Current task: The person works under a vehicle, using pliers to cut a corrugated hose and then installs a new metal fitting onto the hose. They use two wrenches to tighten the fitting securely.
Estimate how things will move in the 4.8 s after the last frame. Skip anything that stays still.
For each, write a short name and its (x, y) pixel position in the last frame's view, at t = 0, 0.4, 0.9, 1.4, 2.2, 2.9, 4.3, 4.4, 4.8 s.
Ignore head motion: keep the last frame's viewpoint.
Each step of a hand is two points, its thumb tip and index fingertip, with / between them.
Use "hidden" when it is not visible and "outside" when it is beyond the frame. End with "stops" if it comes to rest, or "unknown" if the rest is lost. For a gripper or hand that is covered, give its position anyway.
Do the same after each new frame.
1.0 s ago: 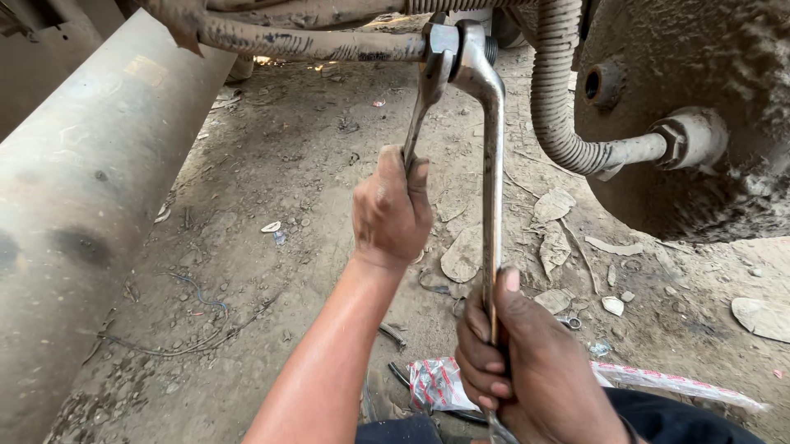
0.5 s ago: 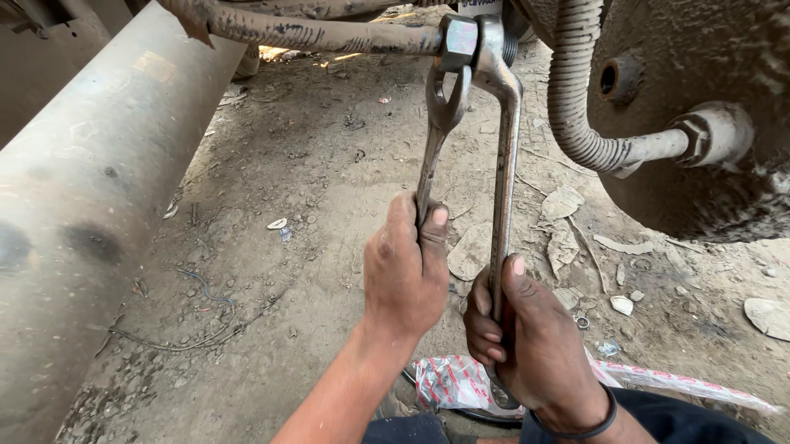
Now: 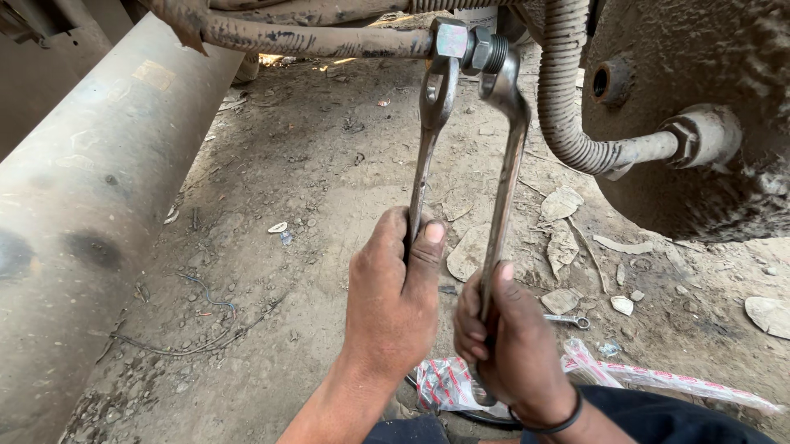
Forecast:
open-end wrench: (416, 212) (428, 213) (429, 214) (426, 216) (419, 239) (430, 194) (430, 162) (425, 146) (424, 160)
offset ring wrench: (502, 216) (498, 194) (484, 180) (492, 190) (492, 206) (491, 202) (505, 217) stops
left hand: (438, 224)/(437, 244) (448, 230)/(449, 257) (453, 228)/(453, 256) (448, 229)/(447, 256) (436, 241)/(440, 274) (462, 202)/(468, 247) (447, 188)/(443, 204) (440, 176)/(437, 189) (434, 185)/(433, 193)
right hand: (513, 264)/(478, 309) (501, 240)/(463, 276) (485, 220)/(444, 247) (500, 237)/(462, 276) (505, 254)/(467, 305) (503, 251)/(471, 298) (529, 253)/(498, 316) (533, 255)/(506, 324) (526, 261)/(493, 323)

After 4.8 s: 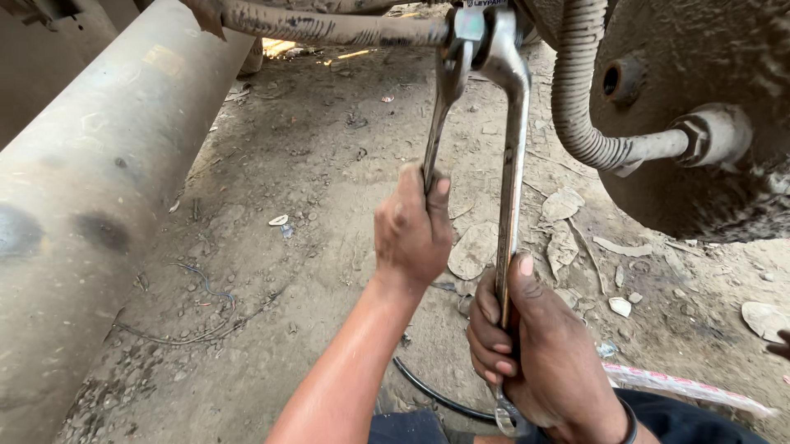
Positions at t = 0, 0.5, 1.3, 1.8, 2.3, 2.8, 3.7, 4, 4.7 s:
open-end wrench: (431, 154) (419, 198) (463, 222) (461, 232) (448, 201) (446, 186) (454, 188) (457, 183) (443, 152)
offset ring wrench: (509, 216) (505, 212) (499, 211) (497, 211) (496, 211) (497, 209) (493, 189) (494, 189) (508, 214)
left hand: (441, 179)/(439, 188) (428, 211)/(428, 232) (460, 210)/(488, 271) (456, 205)/(487, 258) (448, 176)/(478, 216) (443, 159)/(476, 197) (483, 228)/(495, 244) (483, 220)/(486, 240) (455, 183)/(448, 188)
right hand: (530, 257)/(496, 317) (525, 254)/(488, 310) (516, 254)/(477, 312) (517, 255)/(474, 306) (511, 253)/(462, 292) (512, 253)/(465, 288) (498, 254)/(457, 259) (488, 252)/(460, 264) (531, 240)/(502, 307)

